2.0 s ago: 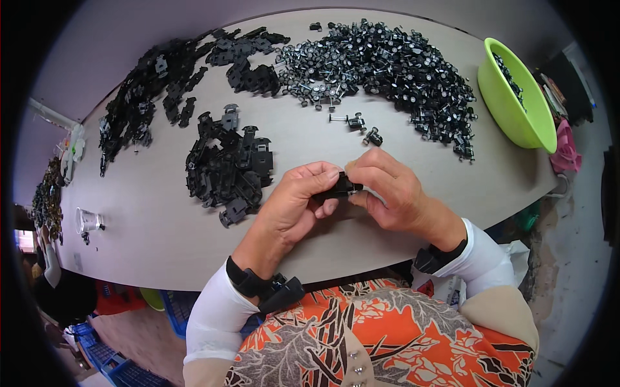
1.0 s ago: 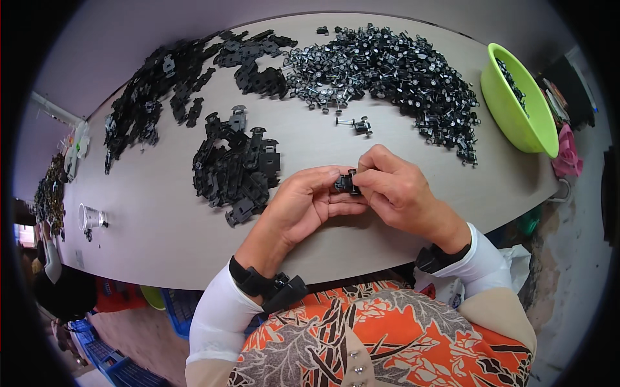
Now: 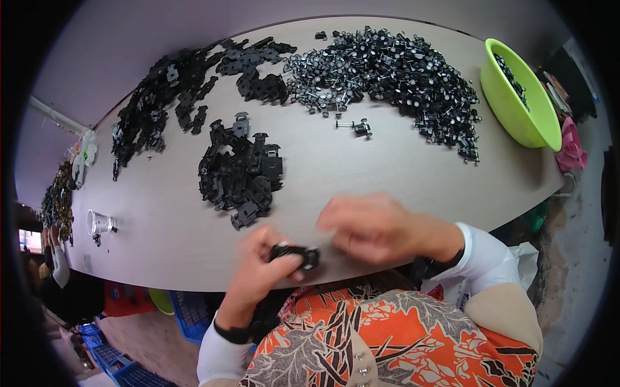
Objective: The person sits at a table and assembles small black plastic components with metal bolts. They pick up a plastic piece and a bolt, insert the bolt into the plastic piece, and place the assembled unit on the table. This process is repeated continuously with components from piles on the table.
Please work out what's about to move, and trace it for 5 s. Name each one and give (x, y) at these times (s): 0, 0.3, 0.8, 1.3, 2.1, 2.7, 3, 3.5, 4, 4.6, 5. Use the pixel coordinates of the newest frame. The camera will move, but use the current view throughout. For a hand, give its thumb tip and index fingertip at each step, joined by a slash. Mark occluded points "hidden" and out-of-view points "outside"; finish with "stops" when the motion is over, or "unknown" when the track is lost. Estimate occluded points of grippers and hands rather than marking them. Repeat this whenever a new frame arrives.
black plastic toy car chassis: (294, 256) (227, 319) hidden hidden hidden hidden hidden hidden hidden hidden hidden
black plastic toy car chassis: (246, 215) (246, 215) (247, 216) (294, 208) (347, 177) (352, 197) (346, 187) (344, 175) (349, 181) (348, 191) (290, 253)
black gearbox with wheels: (361, 129) (361, 129) (361, 129) (361, 129) (361, 129) (361, 129) (361, 129) (377, 156) (381, 167) (354, 189) hidden
metal axle with black wheels: (345, 126) (343, 122) (360, 171) (376, 180) (371, 181) (367, 194) (358, 185) (356, 171) (362, 178) hidden hidden
left hand: (297, 257)/(281, 255) (232, 321)/(219, 325) (251, 225)/(244, 210) (284, 216)/(283, 213) (343, 174)/(343, 165) (350, 175)/(356, 184) (342, 172)/(346, 176) (330, 162)/(344, 160) (340, 178)/(345, 170) (340, 180)/(346, 191) (343, 200)/(336, 208)
right hand: (344, 234)/(328, 229) (353, 121)/(345, 119) (363, 173)/(358, 169) (377, 188)/(368, 176) (372, 191)/(366, 170) (366, 202)/(355, 180) (368, 187)/(360, 161) (376, 149)/(377, 150) (394, 170)/(387, 166) (367, 196)/(365, 194) (358, 213)/(347, 205)

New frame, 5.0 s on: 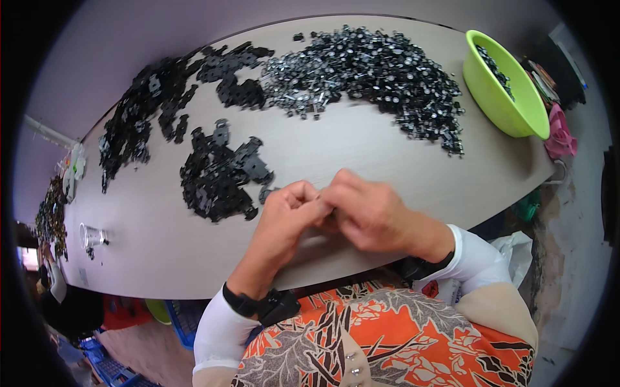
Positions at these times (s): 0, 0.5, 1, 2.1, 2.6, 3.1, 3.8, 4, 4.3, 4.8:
black plastic toy car chassis: (275, 254) (225, 313) hidden hidden hidden hidden hidden hidden hidden hidden
black plastic toy car chassis: (266, 195) (266, 195) (266, 195) (308, 183) (313, 184) (313, 180) (313, 182) (303, 175) (303, 182) (314, 190)
left hand: (324, 199)/(319, 208) (223, 316)/(210, 317) (256, 242)/(252, 225) (301, 183)/(298, 178) (306, 182)/(307, 171) (300, 184)/(307, 169) (307, 180)/(300, 172) (302, 173)/(294, 157) (305, 173)/(301, 162) (314, 175)/(317, 182)
right hand: (340, 211)/(328, 204) (417, 132)/(413, 126) (374, 139)/(375, 134) (364, 152)/(362, 149) (340, 142)/(335, 136) (346, 132)/(342, 130) (348, 195)/(339, 185) (355, 195)/(343, 179) (343, 203)/(328, 184) (344, 200)/(331, 183)

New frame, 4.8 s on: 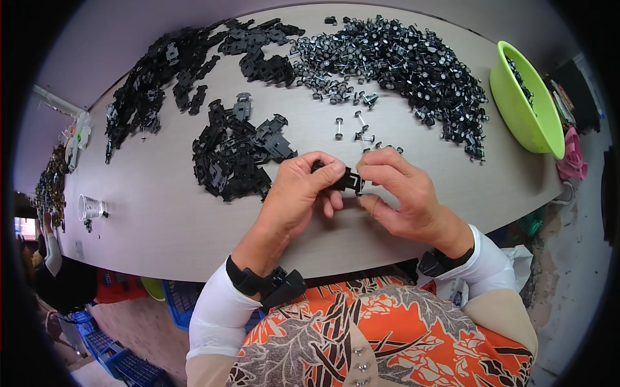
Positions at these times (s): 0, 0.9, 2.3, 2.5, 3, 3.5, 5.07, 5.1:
black plastic toy car chassis: (339, 178) (348, 182) (352, 185) (351, 187) (330, 202) (226, 310) hidden hidden
black plastic toy car chassis: (278, 147) (278, 147) (278, 147) (278, 147) (278, 147) (278, 147) (359, 171) (358, 170)
black gearbox with wheels: (393, 153) (393, 153) (361, 185) (357, 186) hidden hidden hidden hidden
metal axle with black wheels: hidden (363, 140) (363, 140) (363, 140) (363, 140) (363, 140) (378, 172) (377, 171)
left hand: (342, 162)/(342, 170) (345, 165)/(349, 176) (341, 166)/(358, 178) (344, 169)/(350, 181) (345, 208)/(323, 209) (225, 311)/(208, 311) (361, 175)/(359, 170) (360, 174)/(358, 171)
right hand: (369, 192)/(361, 173) (367, 197)/(371, 172) (374, 195)/(372, 190) (371, 197)/(369, 192) (344, 224)/(339, 206) (377, 139)/(374, 129) (378, 183)/(368, 158) (379, 182)/(369, 157)

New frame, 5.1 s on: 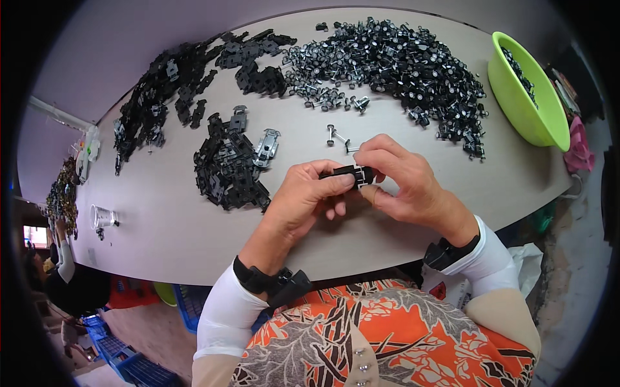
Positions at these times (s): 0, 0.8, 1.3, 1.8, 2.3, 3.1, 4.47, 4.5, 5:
black plastic toy car chassis: (348, 176) (347, 190) (333, 175) (338, 181) (341, 184) (341, 183) hidden hidden hidden
black plastic toy car chassis: (266, 147) (266, 147) (266, 147) (266, 147) (266, 147) (266, 147) (266, 147) (266, 147) (278, 134)
black gearbox with wheels: hidden hidden (375, 124) (398, 145) (403, 158) (347, 181) hidden hidden hidden
metal axle with black wheels: (360, 176) (358, 190) (346, 172) (352, 180) (355, 182) hidden hidden hidden hidden
metal axle with black wheels: (366, 160) (366, 160) (366, 160) (366, 160) (366, 160) hidden (362, 160) (364, 161) (378, 158)
left hand: (351, 180)/(350, 177) (348, 177)/(354, 181) (332, 162)/(338, 160) (336, 169)/(340, 167) (338, 168)/(345, 169) (331, 167)/(347, 176) (233, 310)/(226, 301) (235, 307)/(229, 297) (273, 139)/(271, 111)
right hand: (370, 186)/(357, 162) (358, 203)/(347, 172) (379, 124)/(378, 122) (412, 145)/(408, 139) (411, 157)/(405, 156) (361, 187)/(360, 187) (374, 165)/(368, 156) (375, 164)/(368, 157) (385, 166)/(382, 155)

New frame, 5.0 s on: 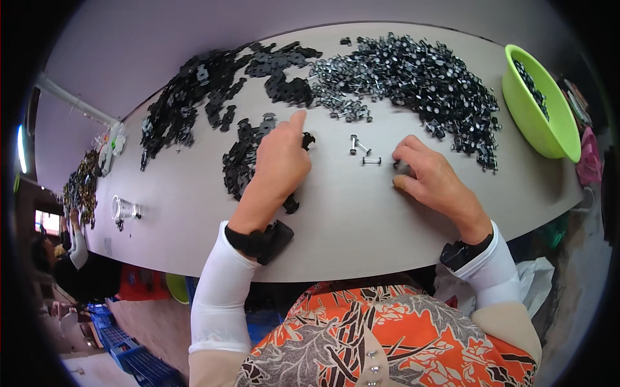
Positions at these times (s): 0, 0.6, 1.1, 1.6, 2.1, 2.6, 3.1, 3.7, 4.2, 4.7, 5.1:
black plastic toy car chassis: (306, 141) (362, 181) (367, 195) (371, 195) (366, 190) (366, 186) (373, 187) (370, 198) (367, 196) (328, 226) (249, 298)
black gearbox with wheels: hidden hidden hidden hidden (432, 148) (412, 177) (417, 187) (378, 194) (371, 195) hidden hidden
metal axle with black wheels: (398, 167) (395, 177) (378, 193) (380, 195) (378, 186) (377, 182) (385, 184) hidden hidden hidden hidden
left hand: (300, 145)/(300, 119) (357, 170)/(359, 169) (368, 181)/(371, 187) (365, 181)/(366, 187) (364, 179)/(365, 183) (363, 178)/(368, 181) (364, 180)/(374, 179) (357, 170)/(380, 187) (361, 185)/(366, 196) (346, 231)/(333, 228) (248, 297)/(236, 301)
right hand: (404, 176)/(402, 165) (394, 193)/(392, 167) (382, 205)/(370, 175) (379, 209)/(376, 174) (448, 138)/(441, 133) (416, 181)/(413, 172) (429, 174)/(424, 167) (398, 198)/(390, 195) (384, 206)/(385, 204) (352, 245)/(337, 232) (367, 165)/(381, 157)

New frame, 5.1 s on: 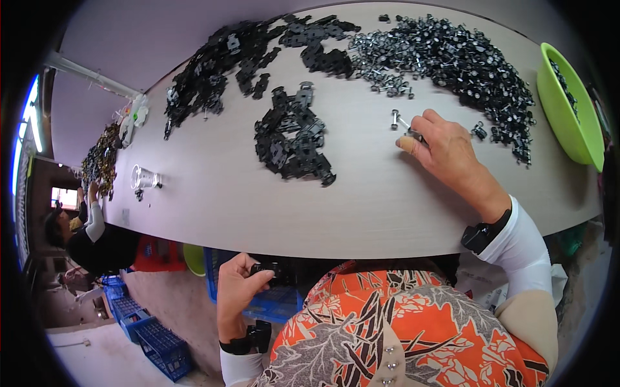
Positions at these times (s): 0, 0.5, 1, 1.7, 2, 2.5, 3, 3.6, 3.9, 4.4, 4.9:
black plastic toy car chassis: hidden hidden (392, 140) (403, 167) (403, 170) (402, 172) (408, 173) (410, 171) (404, 173) (399, 189) (287, 255)
black gearbox with wheels: (479, 131) (479, 131) (479, 131) (479, 131) (479, 131) (478, 129) (453, 177) (446, 176) (410, 172) hidden hidden
metal axle with black wheels: (415, 135) (423, 140) (432, 135) (419, 167) (417, 173) (415, 174) (420, 175) (425, 172) hidden hidden hidden
left hand: (271, 272)/(258, 275) (309, 148)/(294, 145) (398, 139)/(391, 135) (403, 144)/(403, 159) (400, 146)/(402, 160) (405, 154)/(407, 161) (407, 156)/(412, 161) (399, 155)/(414, 160) (398, 156)/(404, 170) (397, 175)/(394, 185) (291, 254)/(278, 253)
right hand: (406, 142)/(420, 135) (421, 148)/(425, 138) (431, 151)/(429, 124) (416, 182)/(407, 148) (413, 182)/(409, 153) (482, 133)/(480, 125) (461, 159)/(459, 162) (457, 178)/(450, 173) (425, 182)/(419, 176) (411, 194)/(408, 186) (425, 142)/(411, 124)

